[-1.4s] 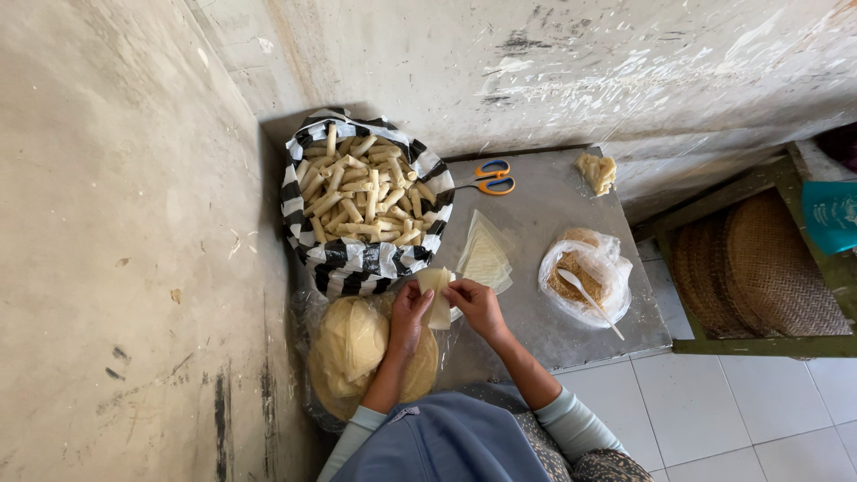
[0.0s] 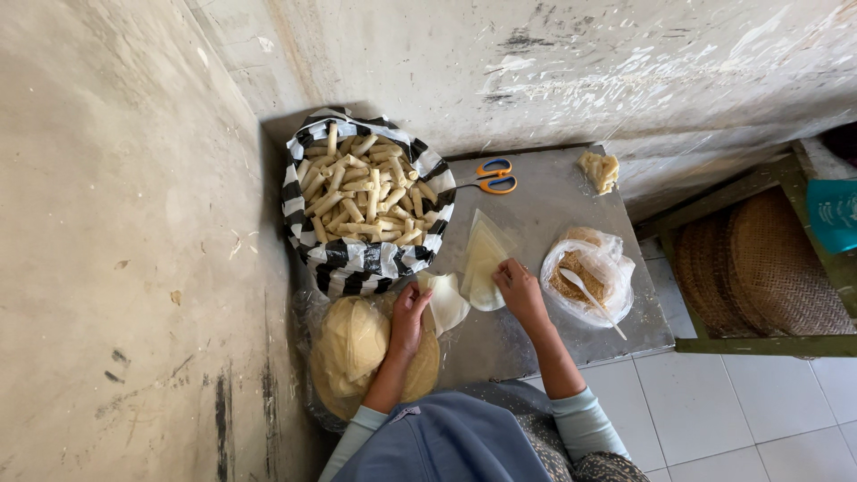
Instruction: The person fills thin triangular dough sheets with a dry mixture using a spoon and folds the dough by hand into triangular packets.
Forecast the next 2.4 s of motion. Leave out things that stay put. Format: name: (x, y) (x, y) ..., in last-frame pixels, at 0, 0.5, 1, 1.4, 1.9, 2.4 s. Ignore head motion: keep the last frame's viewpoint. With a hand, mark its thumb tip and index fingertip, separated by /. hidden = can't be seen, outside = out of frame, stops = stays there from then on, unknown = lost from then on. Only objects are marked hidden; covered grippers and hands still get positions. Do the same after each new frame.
right hand: (495, 274)/(502, 269) (492, 272)/(500, 267) (492, 268)/(501, 268) (491, 270)/(504, 262) (437, 309)/(447, 297) (490, 283)/(497, 269)

